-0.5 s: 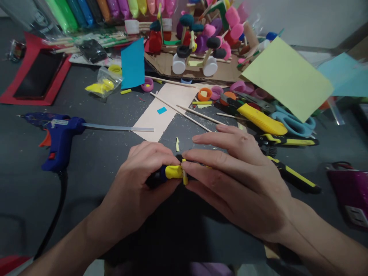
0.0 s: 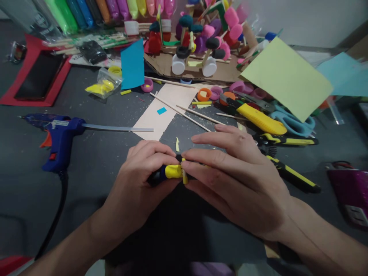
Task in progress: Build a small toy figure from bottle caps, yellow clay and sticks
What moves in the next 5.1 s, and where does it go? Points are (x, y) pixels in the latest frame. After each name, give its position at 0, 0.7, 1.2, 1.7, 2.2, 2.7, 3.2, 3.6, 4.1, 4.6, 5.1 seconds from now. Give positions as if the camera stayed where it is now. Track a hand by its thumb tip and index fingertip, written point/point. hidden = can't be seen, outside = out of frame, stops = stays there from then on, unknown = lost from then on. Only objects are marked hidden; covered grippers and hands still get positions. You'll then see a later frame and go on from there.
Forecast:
toy bike made of bottle caps, yellow clay and sticks: (183, 170) (183, 170) (183, 170) (183, 170) (183, 170) (185, 170) (182, 170) (182, 170) (184, 174) (185, 176) (186, 177)
left hand: (177, 170)/(180, 169) (178, 171)/(177, 170) (177, 171)/(177, 170) (175, 169)/(178, 171) (175, 172)/(177, 169) (173, 173)/(176, 173) (175, 174)/(179, 171) (175, 174)/(179, 171) (176, 179)/(181, 172) (176, 170)/(180, 175) (176, 171)/(183, 173)
right hand: (189, 173)/(183, 171) (188, 171)/(184, 172) (189, 171)/(184, 173) (187, 171)/(182, 169) (188, 172)/(182, 170) (186, 173)/(178, 170) (186, 172)/(169, 157) (184, 172)/(169, 162) (184, 182)/(178, 167) (185, 177)/(176, 166) (188, 176)/(179, 169)

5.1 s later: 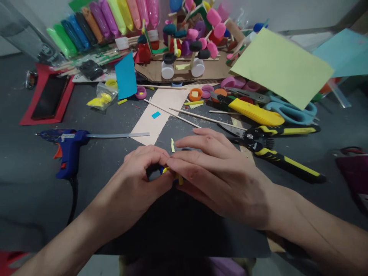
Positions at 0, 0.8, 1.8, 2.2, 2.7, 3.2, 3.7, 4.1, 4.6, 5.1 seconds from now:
toy bike made of bottle caps, yellow clay and sticks: (177, 176) (178, 175) (182, 172) (182, 173) (182, 173) (188, 170) (170, 173) (171, 173) (164, 174) (165, 173)
left hand: (169, 170)/(176, 172) (174, 182)/(179, 168) (170, 173)/(178, 167) (176, 176)/(180, 168) (159, 176)/(168, 169) (166, 179)/(171, 163) (167, 175)/(170, 173) (167, 176)/(163, 165) (166, 175)/(165, 168) (166, 175)/(166, 166)
right hand: (177, 174)/(170, 168) (180, 174)/(171, 167) (186, 166)/(189, 178) (186, 168)/(185, 173) (185, 170)/(186, 173) (196, 166)/(188, 165) (158, 166)/(168, 173) unknown

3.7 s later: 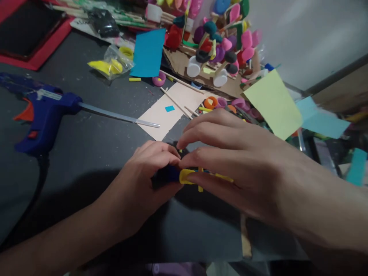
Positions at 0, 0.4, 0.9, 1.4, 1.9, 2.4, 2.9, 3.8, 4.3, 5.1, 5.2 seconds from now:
toy bike made of bottle caps, yellow clay and sticks: (191, 176) (184, 175) (180, 176) (181, 175) (187, 174) (198, 177) (205, 176) (207, 164) (200, 159) stops
left hand: (177, 176)/(184, 176) (175, 177)/(177, 165) (174, 176)/(178, 168) (175, 175)/(179, 167) (173, 175)/(177, 179) (173, 179)/(182, 174) (178, 182)/(184, 171) (181, 174)/(197, 162) (184, 173)/(193, 165) (202, 173)/(201, 169) (201, 173)/(201, 169)

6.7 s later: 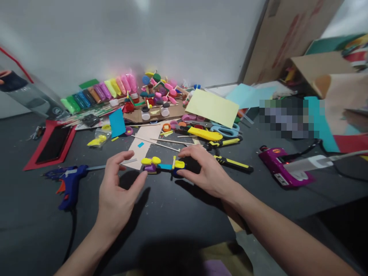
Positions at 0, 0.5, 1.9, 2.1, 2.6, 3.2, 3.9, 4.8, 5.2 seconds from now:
left hand: (143, 169)/(134, 154) (172, 180)/(169, 170) (176, 183)/(173, 164) (176, 183)/(173, 164) (175, 183)/(173, 164) (175, 179)/(173, 161) (175, 181)/(174, 162) stops
right hand: (178, 171)/(178, 158) (175, 166)/(176, 163) (175, 165)/(175, 161) (181, 160)/(180, 160) (178, 159)/(179, 165) (179, 170)/(180, 160) (178, 170)/(178, 163) (185, 167)/(183, 169) (183, 166)/(184, 169)

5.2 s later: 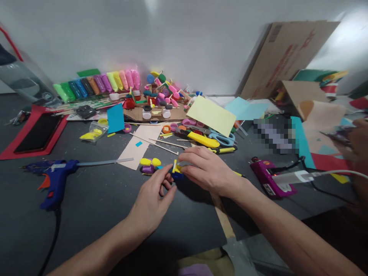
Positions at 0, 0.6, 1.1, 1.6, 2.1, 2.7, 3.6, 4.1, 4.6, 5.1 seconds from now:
left hand: (173, 185)/(174, 167) (172, 185)/(174, 166) (170, 181)/(171, 164) (164, 190)/(165, 174) (168, 184)/(169, 173) (169, 183)/(169, 175) (170, 182)/(167, 177) (170, 184)/(169, 173) (166, 182)/(168, 174) (164, 182)/(168, 174)
right hand: (183, 170)/(183, 173) (189, 169)/(185, 169) (183, 173)/(181, 173) (181, 185)/(178, 181) (176, 182)/(175, 184) (173, 179)/(170, 181) (174, 184)/(172, 183) (176, 185)/(174, 181) (172, 181)/(170, 181) (171, 180)/(170, 182)

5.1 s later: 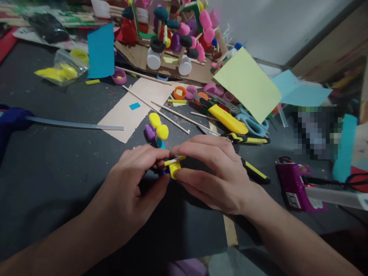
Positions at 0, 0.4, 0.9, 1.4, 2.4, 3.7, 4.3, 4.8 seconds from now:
toy bike made of bottle caps, yellow clay and sticks: (163, 148) (163, 148) (163, 148) (163, 148) (163, 152) (163, 163) (154, 162) (155, 156)
left hand: (165, 170)/(174, 161) (166, 170)/(174, 162) (162, 172)/(174, 160) (165, 169)/(173, 160) (118, 134)/(121, 125) unknown
right hand: (178, 172)/(176, 175) (179, 173)/(178, 177) (191, 176)/(188, 168) (183, 172)/(185, 172) (172, 182)/(173, 164) (197, 158)/(198, 135) (151, 175)/(145, 147) (156, 167)/(153, 151)

